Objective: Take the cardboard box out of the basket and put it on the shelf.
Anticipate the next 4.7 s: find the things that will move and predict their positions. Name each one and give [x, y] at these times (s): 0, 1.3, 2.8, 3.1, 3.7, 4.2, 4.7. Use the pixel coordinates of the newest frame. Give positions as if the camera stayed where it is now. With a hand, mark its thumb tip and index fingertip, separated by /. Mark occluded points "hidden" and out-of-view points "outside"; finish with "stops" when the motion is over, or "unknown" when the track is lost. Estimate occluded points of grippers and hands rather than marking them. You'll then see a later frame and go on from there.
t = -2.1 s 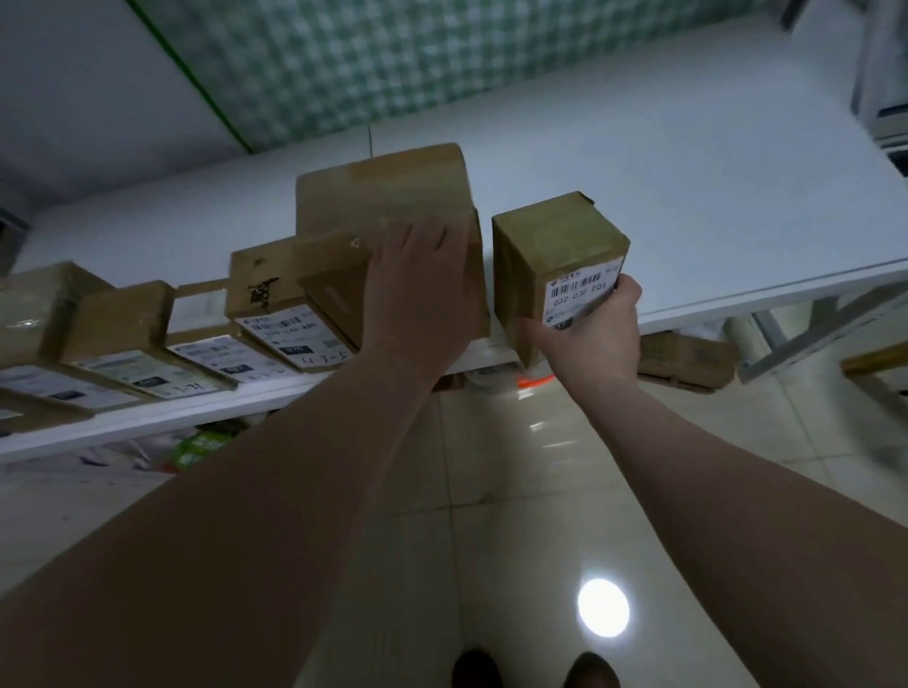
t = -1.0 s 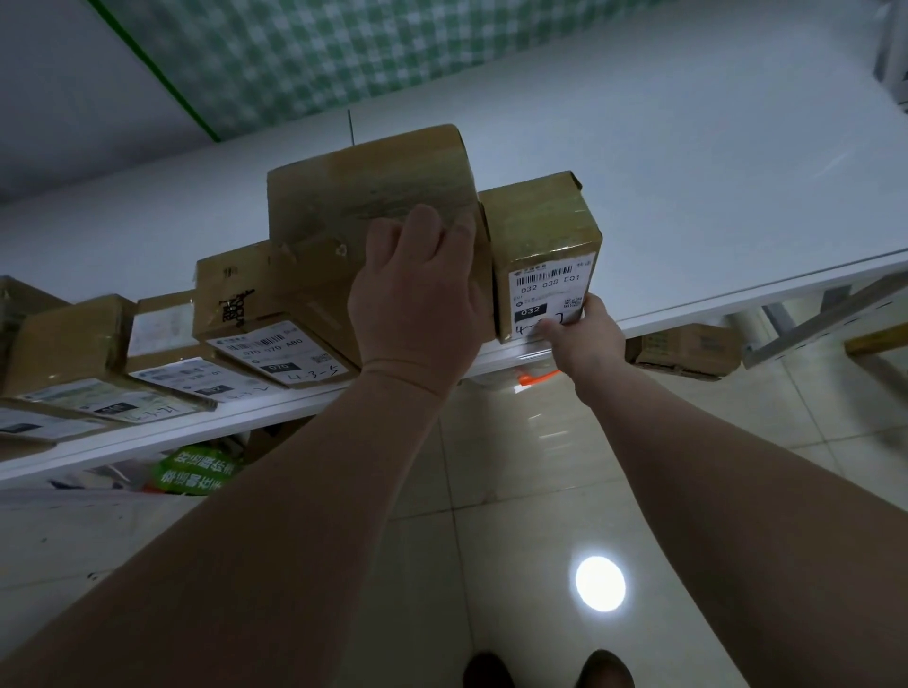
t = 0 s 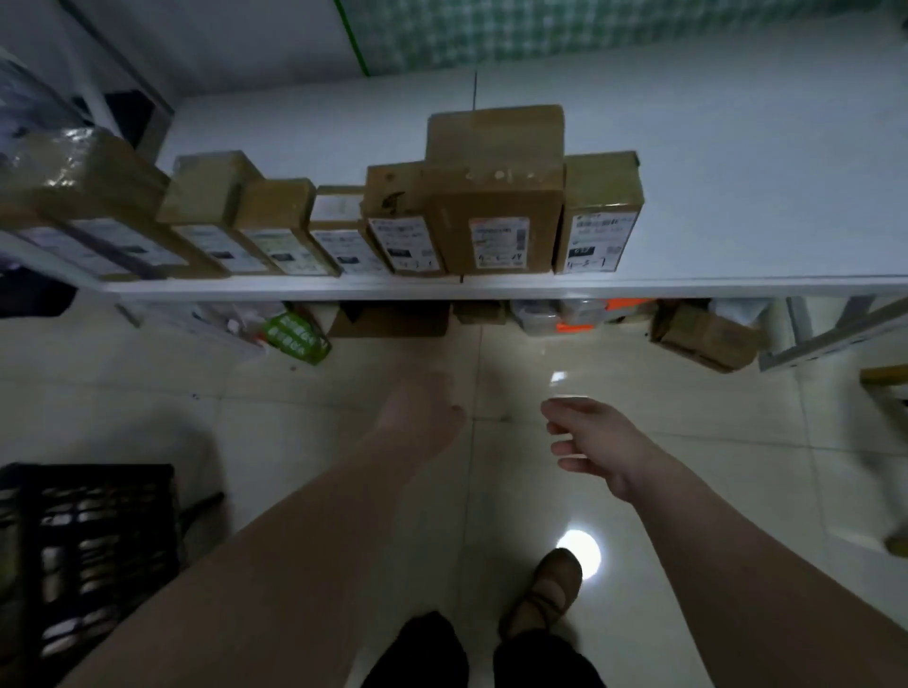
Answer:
left hand: [452, 399]/[446, 381] outside outside outside outside unknown
right hand: [541, 408]/[533, 408] outside outside outside outside outside unknown

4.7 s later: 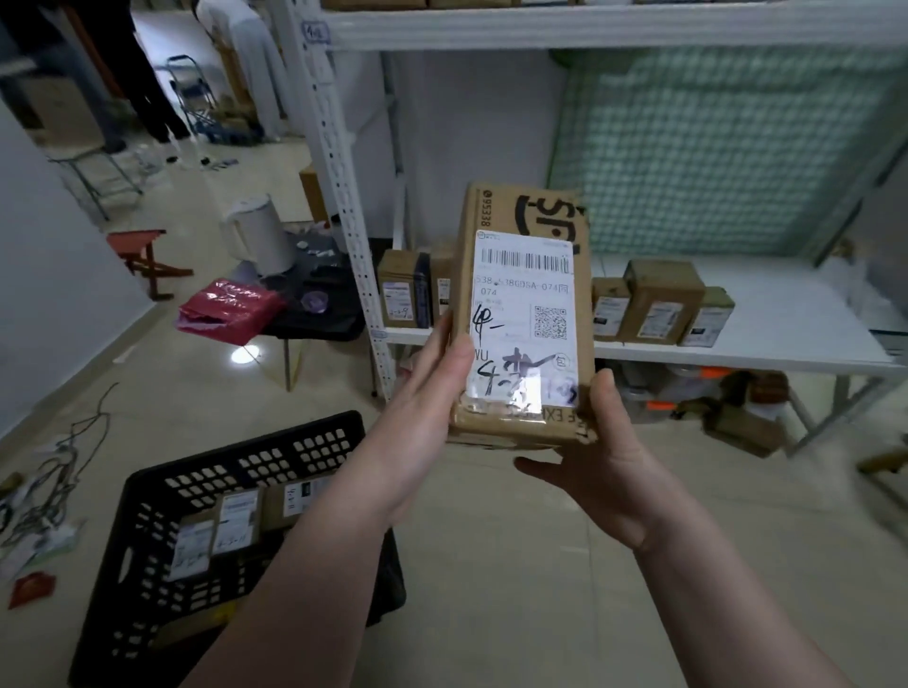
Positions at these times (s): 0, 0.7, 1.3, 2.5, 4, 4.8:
SF Express cardboard box: [524, 315] [835, 116] outside outside outside hidden
left hand: [468, 318]/[462, 285] [757, 149]/[640, 134] outside [783, 31]/outside [757, 57]/outside [355, 351]/[362, 376]
right hand: [593, 380]/[524, 354] [783, 260]/[758, 195] outside outside [801, 18]/outside [450, 361]/[464, 371]

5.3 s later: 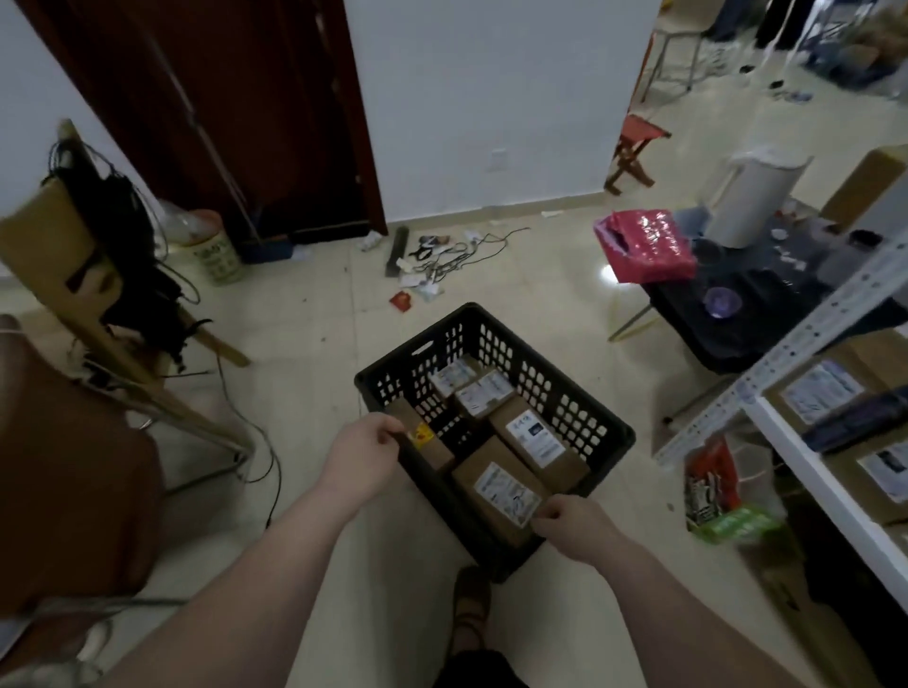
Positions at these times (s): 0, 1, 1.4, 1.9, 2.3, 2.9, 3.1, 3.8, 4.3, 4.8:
flat cardboard box with yellow sticker, marked 4-3-8: [418, 434] [418, 434] [414, 420] [426, 359] [465, 294] [491, 262] [495, 255] [485, 287] [529, 327] outside
left hand: [386, 435]/[404, 426] [403, 412]/[386, 373] [409, 418]/[386, 382] [403, 341]/[391, 350] [428, 294]/[433, 306] [465, 226]/[445, 218] [485, 290]/[489, 260] [441, 314]/[479, 267] [496, 312]/[512, 327] outside/[772, 650]
right hand: [529, 517]/[531, 516] [433, 448]/[448, 431] [422, 455]/[444, 420] [447, 407]/[463, 375] [466, 360]/[502, 317] [518, 292]/[556, 318] [509, 304]/[529, 322] [538, 271]/[559, 292] [595, 322]/[616, 350] outside

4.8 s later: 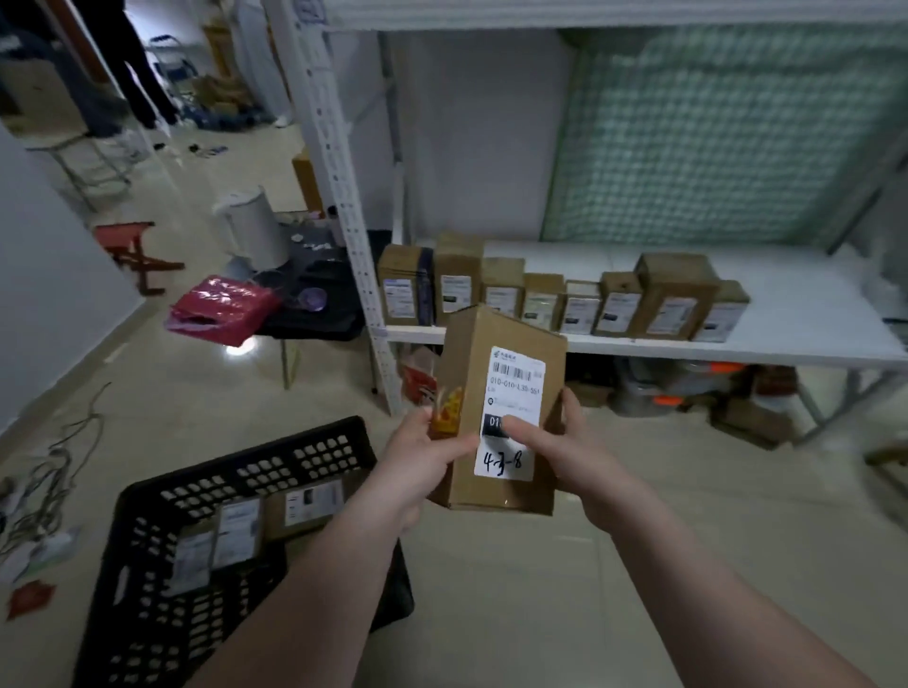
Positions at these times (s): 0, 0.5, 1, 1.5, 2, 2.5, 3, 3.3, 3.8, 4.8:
flat cardboard box with yellow sticker, marked 4-3-8: [499, 411] [875, 432] [904, 333] [898, 284] [857, 277] [795, 292] [789, 300] [784, 298] stops
left hand: [484, 436]/[469, 414] [795, 464]/[755, 411] [848, 382]/[815, 339] [828, 325]/[810, 311] [776, 319]/[764, 307] [710, 357]/[703, 347] [715, 359]/[705, 347] [716, 358]/[704, 348] [718, 357]/[703, 336] [723, 353]/[702, 339]
right hand: [494, 421]/[533, 381] [785, 423]/[810, 407] [829, 357]/[866, 362] [828, 313]/[883, 324] [801, 308]/[869, 287] [743, 323]/[805, 309] [758, 341]/[796, 325] [760, 339]/[786, 327] [762, 338]/[776, 331] [775, 346]/[788, 342]

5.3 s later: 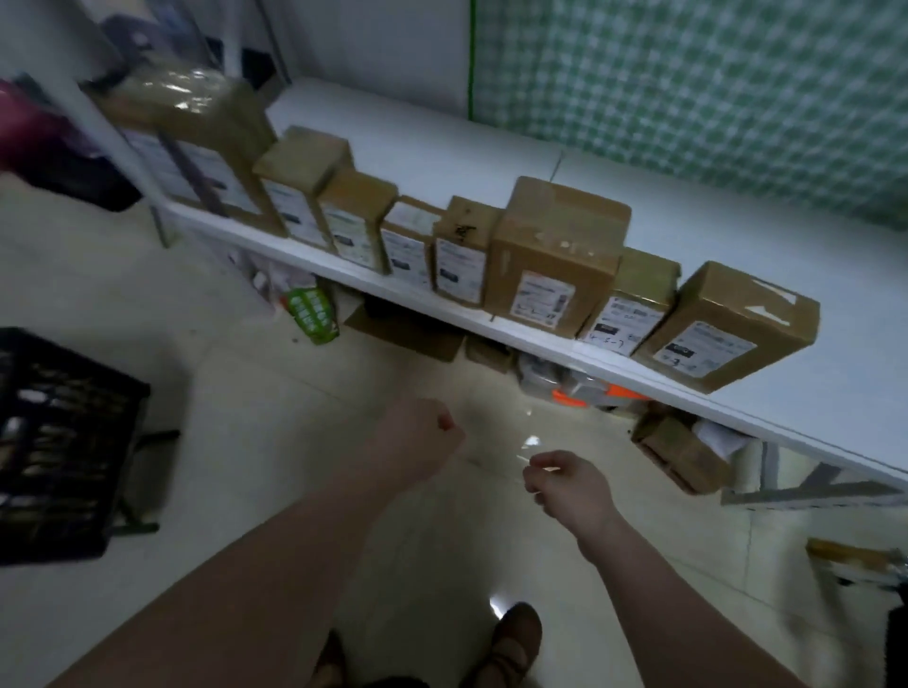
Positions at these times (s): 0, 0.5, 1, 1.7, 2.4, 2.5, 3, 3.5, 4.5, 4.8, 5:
left hand: [456, 431]/[444, 444] outside outside outside outside outside outside outside outside unknown
right hand: [524, 474]/[523, 467] [107, 544]/[109, 572] outside outside [0, 456]/[52, 440] [5, 451]/[52, 441] outside/[9, 437] outside outside unknown

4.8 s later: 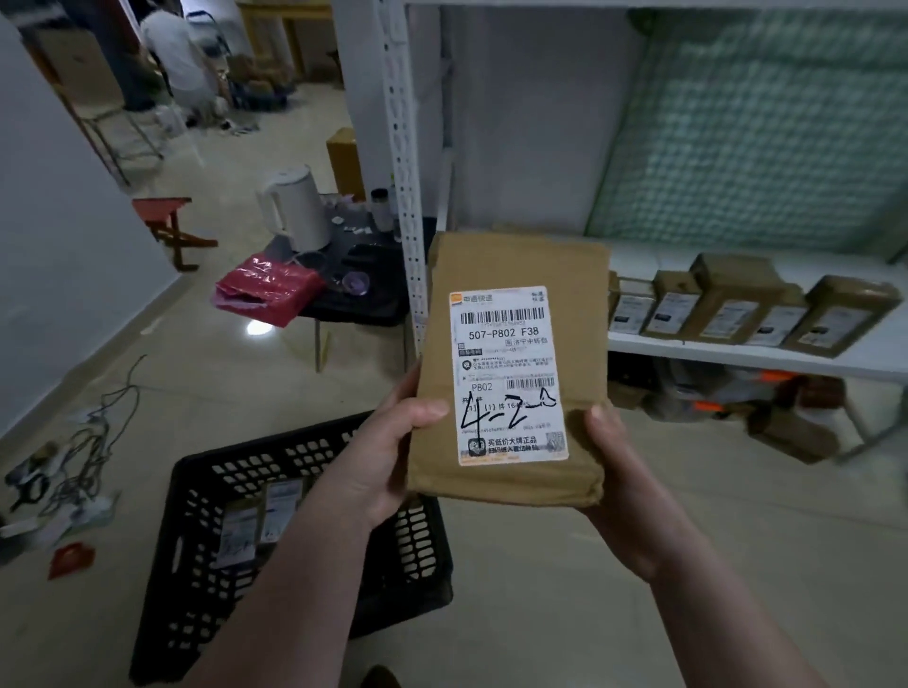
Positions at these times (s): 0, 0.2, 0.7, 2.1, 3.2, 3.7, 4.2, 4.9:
large cardboard box labeled 507-P802: [511, 369] [605, 394] [796, 450] outside outside outside outside outside
left hand: [449, 419]/[462, 365] [525, 450]/[533, 382] [698, 498]/[652, 398] outside outside outside outside outside
right hand: [574, 412]/[558, 376] [687, 457]/[625, 390] [895, 553]/[739, 448] outside outside outside outside outside

